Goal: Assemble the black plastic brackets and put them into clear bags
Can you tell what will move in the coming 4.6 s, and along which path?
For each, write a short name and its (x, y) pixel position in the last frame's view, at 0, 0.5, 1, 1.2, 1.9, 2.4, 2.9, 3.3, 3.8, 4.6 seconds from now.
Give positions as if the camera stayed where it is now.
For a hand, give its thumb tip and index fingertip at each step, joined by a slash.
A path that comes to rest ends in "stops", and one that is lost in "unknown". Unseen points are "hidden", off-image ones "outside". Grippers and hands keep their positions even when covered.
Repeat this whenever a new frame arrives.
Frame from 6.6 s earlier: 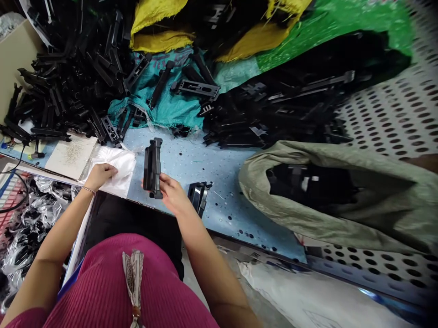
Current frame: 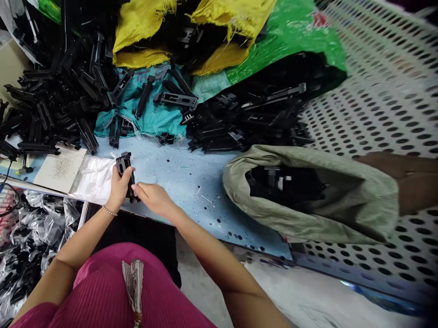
black plastic bracket: (126, 175) (167, 185) stops
black plastic bracket: (116, 130) (116, 127) (132, 185) (125, 176) (128, 175) (142, 208) (142, 187) (153, 195) (160, 195) (160, 195)
black plastic bracket: (179, 100) (179, 100) (179, 100) (179, 100) (179, 100) (179, 100) (179, 100) (172, 97) (140, 166) (134, 180)
left hand: (132, 169)/(128, 167) (139, 173)/(142, 171) (138, 171)/(135, 173) (130, 162)/(129, 167) (130, 163)/(132, 168) (142, 202)/(130, 181) (143, 189)/(124, 164) (151, 182)/(147, 171) (145, 157)/(142, 148) (136, 168)/(134, 168)
right hand: (132, 183)/(136, 194) (115, 142)/(119, 134) (138, 161)/(139, 169) (137, 180)/(138, 189) (133, 202)/(136, 202) (139, 198)/(139, 214) (135, 189)/(137, 204) (179, 98)/(179, 97) (154, 167)/(150, 176) (148, 150)/(148, 151)

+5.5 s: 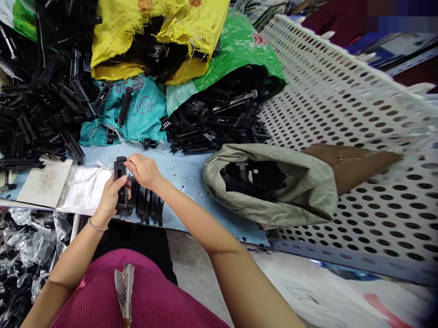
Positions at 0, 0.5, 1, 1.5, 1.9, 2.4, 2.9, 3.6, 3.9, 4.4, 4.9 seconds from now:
black plastic bracket: (122, 185) (113, 177) (129, 197) (133, 194) stops
black plastic bracket: (125, 107) (125, 107) (124, 103) (122, 169) (130, 180) (122, 191) (117, 211) (123, 175) (108, 175) (111, 176) (106, 178)
left hand: (126, 175)/(124, 177) (120, 169)/(112, 163) (124, 187)/(122, 176) (120, 164)/(129, 161) (133, 179)/(130, 177) (122, 181)/(123, 182) (123, 196)/(128, 207) (96, 189)/(94, 193) (89, 190)/(89, 194) (96, 195)/(91, 193) (78, 194)/(88, 190)
right hand: (126, 160)/(128, 165) (119, 195)/(122, 198) (120, 111)/(122, 104) (132, 167)/(132, 165) (137, 158)/(137, 174) (130, 206)/(132, 207) (153, 201)/(148, 187) (124, 185)/(119, 187) (107, 186)/(106, 185) (112, 185)/(105, 188) (109, 187)/(108, 191)

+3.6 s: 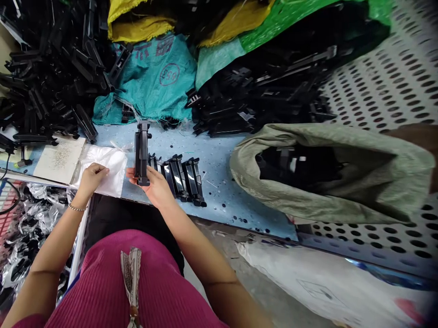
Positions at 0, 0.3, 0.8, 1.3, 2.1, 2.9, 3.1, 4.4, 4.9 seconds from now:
black plastic bracket: (155, 166) (155, 166) (155, 166) (155, 166) (155, 166) (144, 180) (131, 171) (115, 181) (63, 212)
black plastic bracket: (142, 153) (123, 154) (127, 153) (121, 156) (120, 173) hidden hidden hidden hidden
clear plastic bag: hidden hidden (105, 171) (103, 170) (115, 167) hidden hidden hidden hidden
clear plastic bag: hidden hidden hidden hidden hidden hidden hidden (107, 168) (66, 208)
left hand: (108, 170)/(106, 174) (102, 170)/(102, 174) (108, 176)/(103, 173) (90, 174)/(100, 170) (108, 193)/(121, 178) unknown
right hand: (140, 166)/(134, 168) (120, 167)/(119, 166) (126, 165)/(119, 168) (123, 168)/(121, 172) (123, 180)/(121, 192) (145, 165)/(137, 165) (149, 163)/(141, 158) (125, 189)/(118, 193) (137, 193)/(133, 191)

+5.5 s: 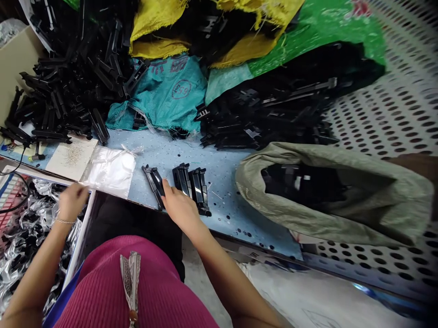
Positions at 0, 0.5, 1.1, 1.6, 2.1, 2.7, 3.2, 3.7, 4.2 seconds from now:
black plastic bracket: (183, 180) (183, 180) (183, 180) (183, 180) (163, 187) (151, 158) (145, 159) (131, 176) (130, 184)
black plastic bracket: (155, 187) (151, 159) (134, 180) (58, 216) hidden hidden hidden hidden hidden
clear plastic bag: hidden hidden (120, 168) (57, 214) hidden hidden hidden hidden hidden
clear plastic bag: hidden hidden hidden hidden hidden hidden (115, 169) (122, 169) (123, 172)
left hand: (86, 189)/(85, 193) (120, 169)/(118, 173) (110, 174)/(119, 159) (76, 230)/(79, 230) (49, 219)/(46, 224) (121, 169)/(119, 173) (112, 172)/(119, 169) (123, 192)/(137, 183) (113, 209)/(127, 202)
right hand: (166, 195)/(165, 181) (151, 172)/(147, 169) (137, 189)/(128, 191) (144, 195)/(134, 187) (175, 177)/(167, 174) (150, 172)/(145, 173) (143, 176)/(141, 178) (132, 187)/(130, 192) (130, 190)/(130, 195)

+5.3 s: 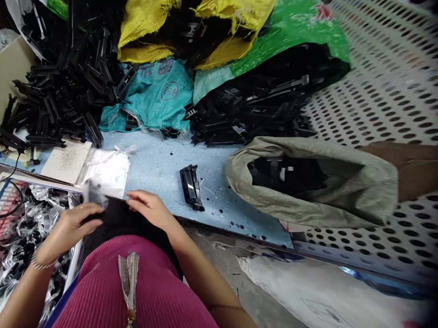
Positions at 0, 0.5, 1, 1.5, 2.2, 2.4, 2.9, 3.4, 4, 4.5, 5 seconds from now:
black plastic bracket: (192, 188) (192, 188) (192, 188) (183, 188) (143, 156) (131, 148) (127, 148) (122, 179) (118, 177) hidden hidden
black plastic bracket: (95, 196) (96, 198) (59, 230) hidden hidden hidden hidden hidden hidden hidden hidden
clear plastic bag: (94, 194) (96, 196) (58, 225) hidden hidden hidden hidden hidden hidden hidden hidden
left hand: (101, 219)/(106, 209) (104, 230)/(110, 223) (65, 239)/(63, 242) (46, 222)/(39, 232) (112, 170)/(111, 174) (113, 171)/(106, 170) (111, 170)/(105, 169) (101, 171)/(109, 157) (112, 200)/(126, 186) (50, 248)/(48, 250) unknown
right hand: (130, 198)/(125, 192) (110, 202)/(103, 196) (138, 202)/(127, 199) (193, 177)/(183, 174) (143, 170)/(139, 172) (128, 164)/(126, 167) (124, 163)/(124, 166) (125, 189)/(119, 193) (123, 189)/(120, 193) (128, 198)/(124, 192) (180, 154)/(179, 146)

